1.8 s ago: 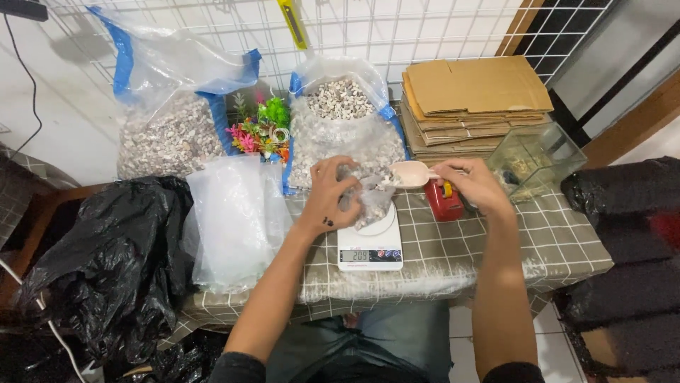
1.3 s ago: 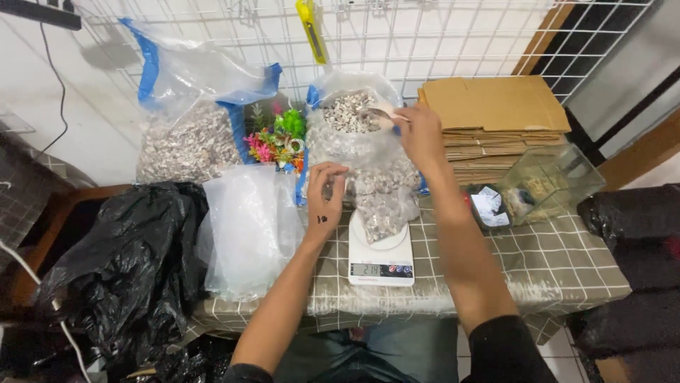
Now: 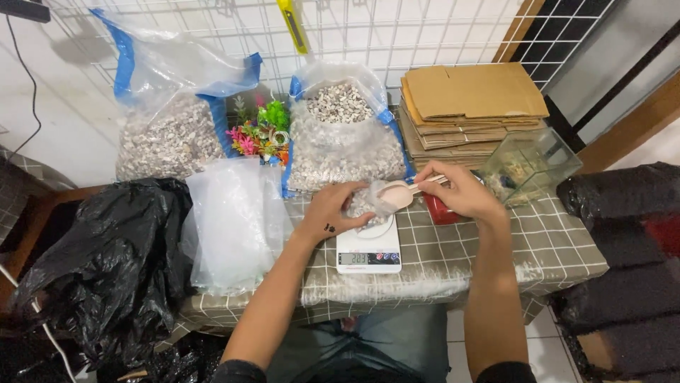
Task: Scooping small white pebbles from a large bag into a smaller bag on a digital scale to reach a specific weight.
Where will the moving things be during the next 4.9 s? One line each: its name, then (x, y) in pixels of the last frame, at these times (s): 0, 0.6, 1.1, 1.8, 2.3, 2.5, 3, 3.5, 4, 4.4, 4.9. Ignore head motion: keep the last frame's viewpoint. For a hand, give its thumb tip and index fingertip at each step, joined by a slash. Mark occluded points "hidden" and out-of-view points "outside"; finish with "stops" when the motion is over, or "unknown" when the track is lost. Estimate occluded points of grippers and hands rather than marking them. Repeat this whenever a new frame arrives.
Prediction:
pale pink plastic scoop: (404, 193) (403, 185) (422, 177) (370, 107) (398, 117) (423, 142) (435, 174) (409, 180) (419, 180) (417, 184) (394, 188)
left hand: (372, 215)/(367, 185) (364, 204)/(370, 182) (358, 192)/(363, 188) (322, 163)/(336, 167) (331, 167)/(342, 170) (338, 171)/(347, 173) (348, 179)/(355, 180) (355, 186)/(360, 182) (382, 184)/(397, 178) (379, 185)/(381, 177) (372, 226)/(361, 185)
right hand: (419, 184)/(416, 182) (416, 177)/(413, 181) (447, 170)/(443, 171) (377, 108)/(376, 103) (411, 126)/(411, 117) (443, 143)/(442, 135) (465, 159)/(464, 159) (429, 165)/(426, 166) (442, 162)/(438, 165) (436, 175)/(437, 175) (408, 179)/(407, 183)

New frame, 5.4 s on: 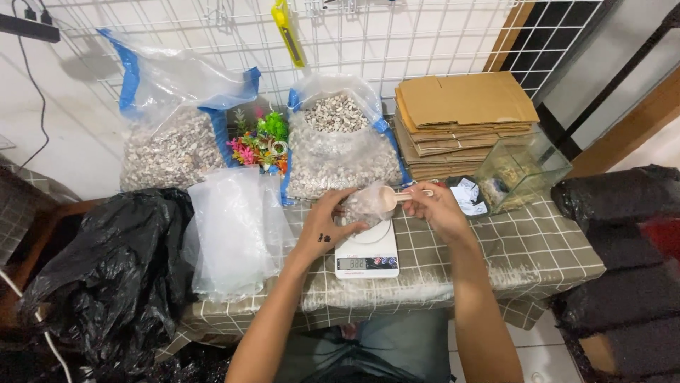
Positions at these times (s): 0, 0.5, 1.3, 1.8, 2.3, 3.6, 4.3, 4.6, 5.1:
pale pink plastic scoop: (392, 198) (406, 193) (362, 113) (418, 136) (419, 188) (407, 192) (436, 169) (386, 108) (391, 120)
small clear bag of pebbles: (365, 206) (377, 204) (368, 206) (369, 207) (372, 209) (380, 206) (372, 210) stops
left hand: (370, 227)/(356, 189) (378, 194)/(381, 193) (348, 184)/(354, 183) (344, 181)/(352, 179) (356, 203)/(365, 191) (366, 200)/(368, 191) (318, 173)/(331, 175) stops
right hand: (410, 191)/(406, 192) (426, 183)/(422, 186) (366, 115)/(366, 108) (443, 136)/(443, 135) (449, 165)/(439, 176) (433, 174)/(422, 184) (474, 154)/(463, 165) (416, 91)/(413, 103) (414, 120)/(410, 116)

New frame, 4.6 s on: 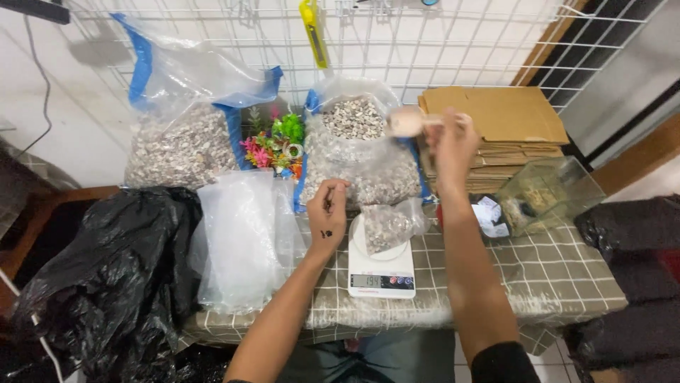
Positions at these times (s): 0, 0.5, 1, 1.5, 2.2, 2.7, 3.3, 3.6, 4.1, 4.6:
pale pink plastic scoop: (414, 121) (420, 136) (465, 205) (445, 212) (430, 217) (430, 210) (433, 211) (441, 184) (402, 122) (461, 162)
left hand: (338, 184)/(351, 188) (337, 186)/(348, 187) (352, 191)/(360, 191) (380, 227)/(395, 204) (400, 256)/(400, 206) (400, 241)/(401, 205) (383, 225)/(384, 223) (380, 226)/(388, 218) (334, 183)/(346, 180) (333, 185)/(344, 183)
right hand: (449, 106)/(444, 117) (447, 138)/(441, 133) (516, 189)/(492, 198) (486, 193)/(462, 203) (461, 191)/(441, 207) (467, 192)/(445, 204) (476, 194)/(453, 205) (488, 174)/(471, 186) (416, 131)/(413, 119) (483, 190)/(485, 181)

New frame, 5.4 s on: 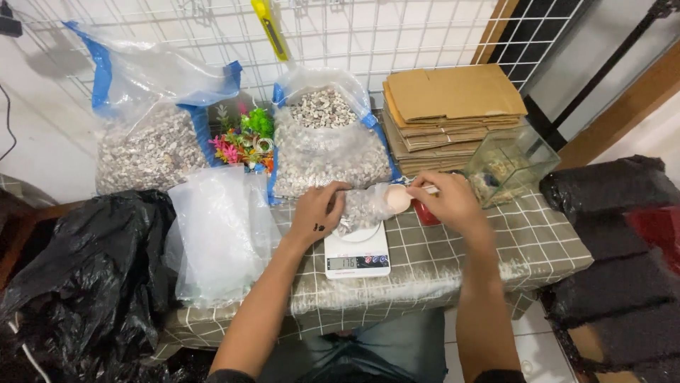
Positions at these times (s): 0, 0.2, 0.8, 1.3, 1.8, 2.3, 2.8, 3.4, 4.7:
pale pink plastic scoop: (403, 196) (386, 200) (388, 191) (393, 197) (404, 163) (353, 112) (417, 154) (421, 191) (395, 194)
left hand: (342, 195)/(350, 192) (344, 195)/(352, 194) (346, 195)/(355, 191) (356, 202)/(358, 201) (342, 199)/(336, 208) (310, 186)/(336, 199) (311, 175)/(330, 181) (347, 186)/(351, 184) (356, 220)/(347, 195)
right hand: (408, 191)/(411, 192) (389, 194)/(391, 197) (396, 190)/(394, 191) (403, 195)/(403, 197) (422, 166)/(425, 166) (360, 124)/(360, 116) (437, 159)/(434, 152) (438, 193)/(435, 182) (403, 195)/(398, 189)

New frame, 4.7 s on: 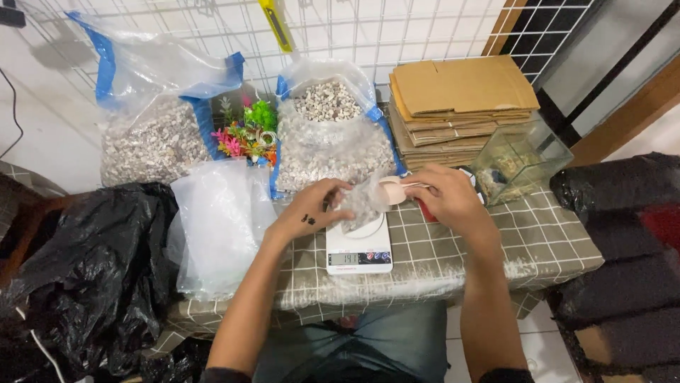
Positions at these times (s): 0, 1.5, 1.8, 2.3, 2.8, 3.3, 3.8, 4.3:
pale pink plastic scoop: (397, 189) (437, 175) (429, 172) (355, 97) (412, 135) (418, 194) (401, 198) (393, 200)
left hand: (356, 215)/(348, 190) (334, 171)/(336, 172) (321, 150)/(328, 158) (307, 155)/(312, 153) (320, 165)/(324, 165) (339, 191)/(352, 177) (350, 199)/(359, 185) (353, 199)/(360, 186)
right hand: (405, 191)/(400, 185) (458, 179)/(453, 172) (448, 176)/(448, 171) (369, 104)/(364, 96) (430, 148)/(430, 131) (430, 189)/(431, 186) (408, 194)/(411, 195) (402, 197)/(404, 192)

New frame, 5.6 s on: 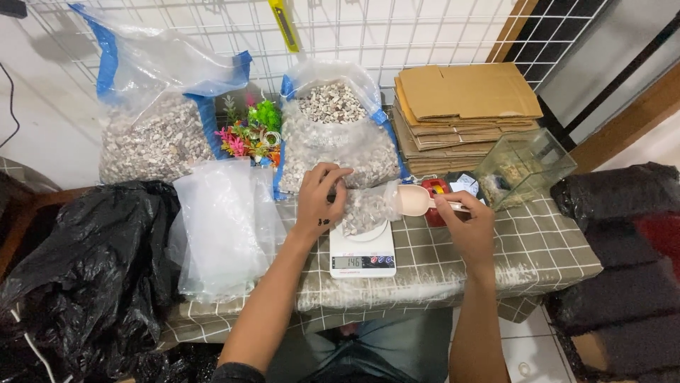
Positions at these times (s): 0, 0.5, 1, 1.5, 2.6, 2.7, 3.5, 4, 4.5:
pale pink plastic scoop: (423, 201) (419, 202) (410, 208) (403, 208) (428, 119) (392, 105) (427, 199) (417, 202) (402, 212)
left hand: (339, 179)/(353, 172) (366, 202)/(372, 188) (372, 225)/(367, 203) (368, 224)/(365, 201) (331, 196)/(332, 185) (334, 193)/(336, 181) (378, 234)/(369, 198) stops
right hand: (435, 198)/(434, 198) (430, 199)/(429, 198) (419, 207)/(418, 206) (416, 206)/(414, 205) (445, 128)/(444, 122) (404, 109)/(402, 102) (442, 198)/(441, 194) (434, 200)/(425, 199) (418, 207)/(413, 207)

